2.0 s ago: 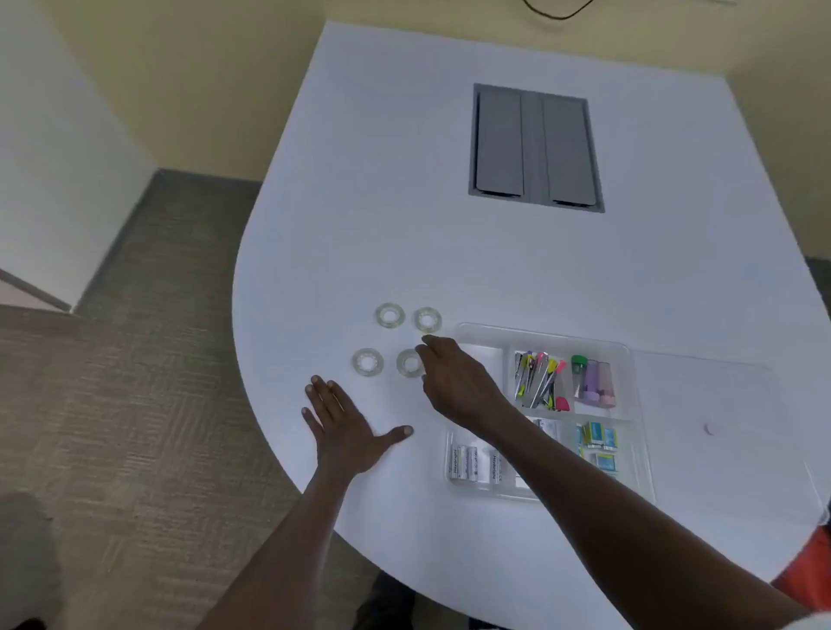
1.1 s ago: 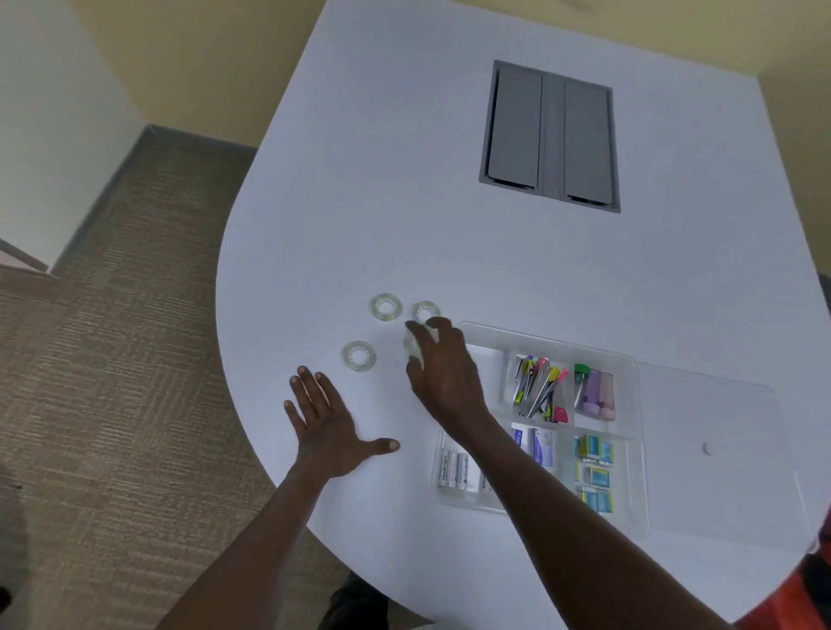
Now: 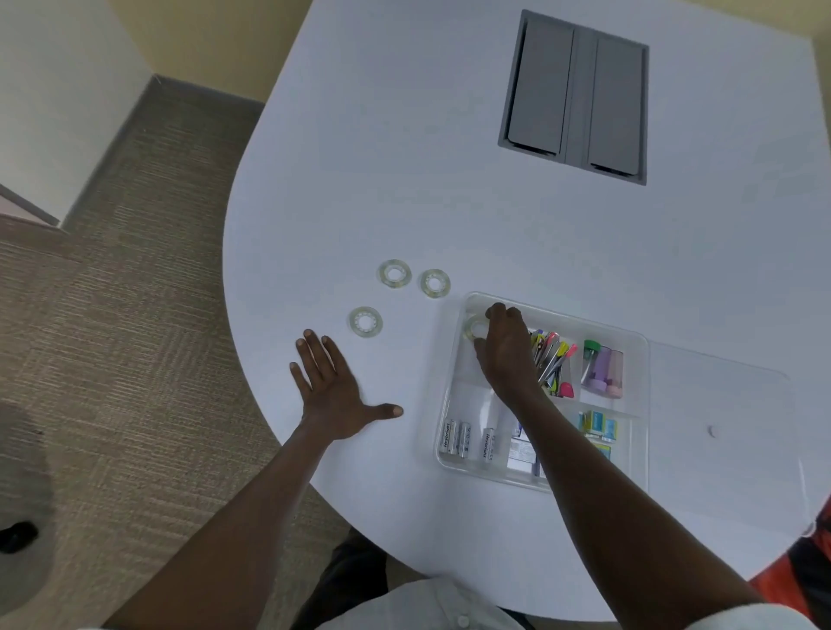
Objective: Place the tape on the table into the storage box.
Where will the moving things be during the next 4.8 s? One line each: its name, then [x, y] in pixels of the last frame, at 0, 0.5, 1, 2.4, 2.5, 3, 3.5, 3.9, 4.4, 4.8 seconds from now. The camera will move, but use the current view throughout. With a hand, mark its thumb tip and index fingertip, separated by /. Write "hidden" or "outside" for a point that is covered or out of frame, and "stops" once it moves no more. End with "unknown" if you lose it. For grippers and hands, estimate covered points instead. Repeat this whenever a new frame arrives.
clear tape roll: [365, 322] [365, 322] [363, 322] [481, 351] [480, 349] [472, 361] stops
clear tape roll: [435, 283] [435, 283] [435, 283] [435, 283] [435, 283] [435, 283] [435, 283] [431, 282] [434, 272] [489, 287]
right hand: [485, 346]/[491, 326] [417, 330]/[412, 307] [380, 347]/[359, 324] [492, 371]/[477, 336] [493, 368]/[476, 333] [506, 352]/[488, 342] [483, 310]/[477, 308] [439, 295]/[442, 280] [436, 288]/[443, 262] [486, 304]/[496, 272]

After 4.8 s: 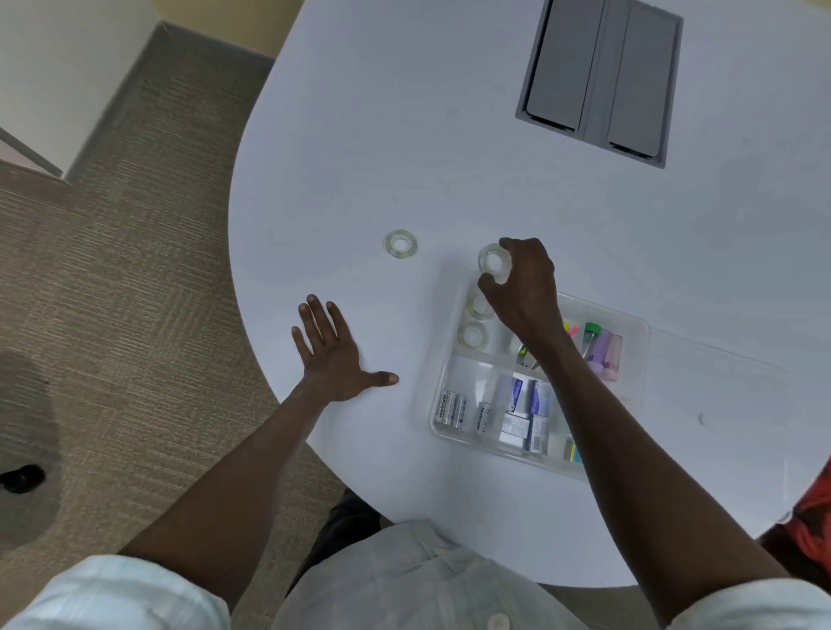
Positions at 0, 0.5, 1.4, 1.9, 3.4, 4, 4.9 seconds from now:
clear tape roll: [495, 262] [489, 307] [482, 304] [483, 302] [484, 305] hidden hidden
clear tape roll: [401, 244] [401, 244] [401, 244] [401, 244] [401, 244] [401, 244] [473, 265]
right hand: [490, 279]/[504, 247] [489, 325]/[497, 292] [481, 322]/[491, 293] [479, 318]/[493, 294] [480, 320]/[495, 297] [430, 274]/[425, 230] [466, 283]/[479, 248]

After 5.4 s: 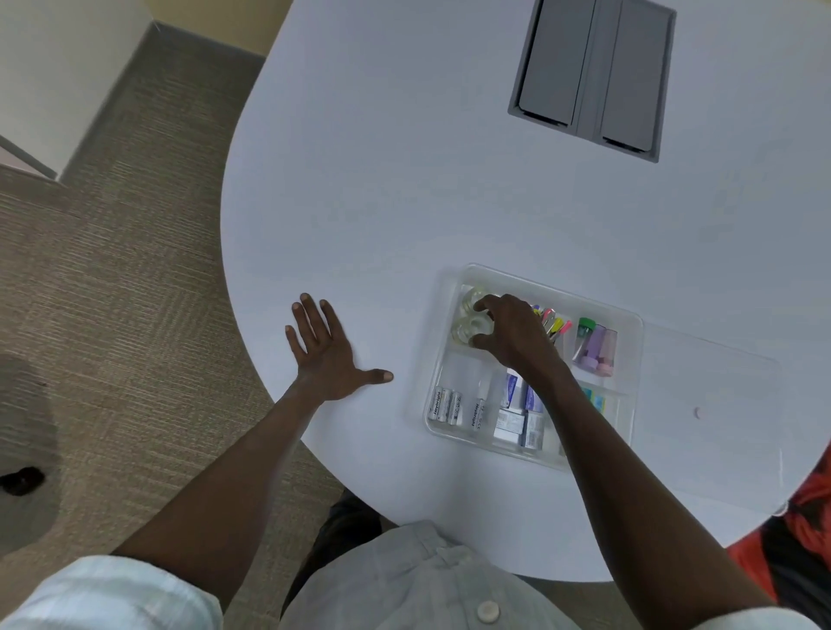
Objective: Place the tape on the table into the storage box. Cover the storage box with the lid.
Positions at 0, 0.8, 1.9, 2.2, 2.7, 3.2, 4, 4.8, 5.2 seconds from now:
clear plastic lid: [704, 414] [704, 414] [704, 414] [704, 414] [704, 414] [704, 414] [704, 414] [702, 418] [724, 420]
left hand: [402, 377]/[320, 305] [402, 377]/[321, 305] [402, 375]/[322, 304] [402, 376]/[321, 305] [402, 378]/[321, 305] [400, 378]/[321, 304] [453, 308]/[422, 283] [548, 362]/[515, 310] [552, 370]/[526, 314]
right hand: [471, 343]/[480, 310] [486, 330]/[490, 324] [483, 322]/[489, 326] [507, 312]/[504, 317] [501, 319]/[505, 294] [497, 319]/[500, 287] [638, 353]/[632, 343] [621, 428]/[635, 429] [652, 460]/[659, 456]

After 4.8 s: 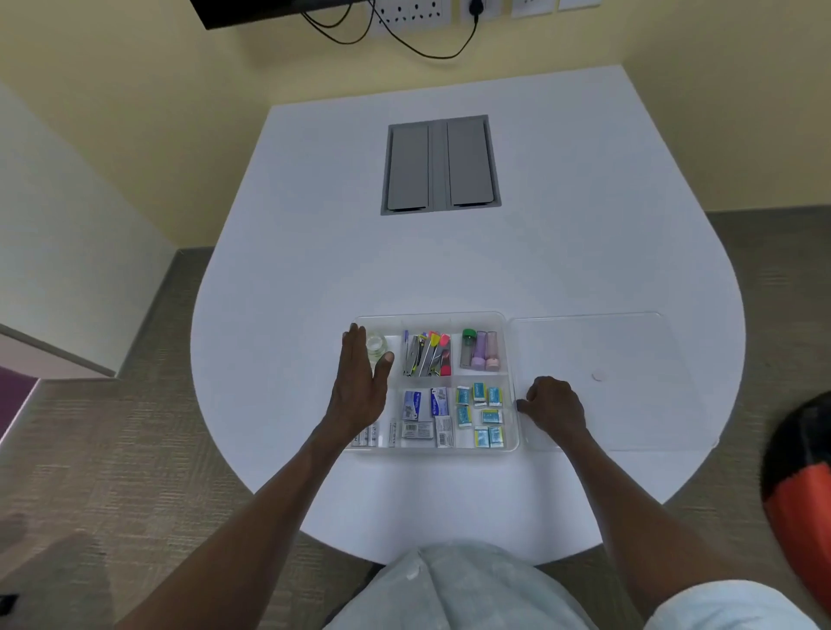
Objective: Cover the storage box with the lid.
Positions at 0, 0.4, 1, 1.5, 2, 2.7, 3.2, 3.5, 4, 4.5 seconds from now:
clear plastic lid: [605, 379] [617, 373] [549, 264] [447, 230] [430, 359] [429, 382] [427, 381] [427, 382] [426, 382] [429, 389]
left hand: [383, 356]/[357, 329] [387, 360]/[364, 329] [418, 305]/[409, 280] [358, 257]/[354, 263] [343, 373]/[340, 361] [342, 399]/[340, 383] [406, 439]/[350, 385] [410, 445]/[356, 393] [399, 369]/[358, 329] [411, 353]/[389, 312]
right hand: [516, 405]/[533, 404] [550, 424]/[547, 417] [569, 316]/[571, 315] [521, 245]/[540, 226] [505, 373]/[517, 365] [509, 393]/[516, 387] [433, 427]/[481, 380] [436, 426]/[474, 383] [447, 358]/[483, 322] [444, 349]/[459, 311]

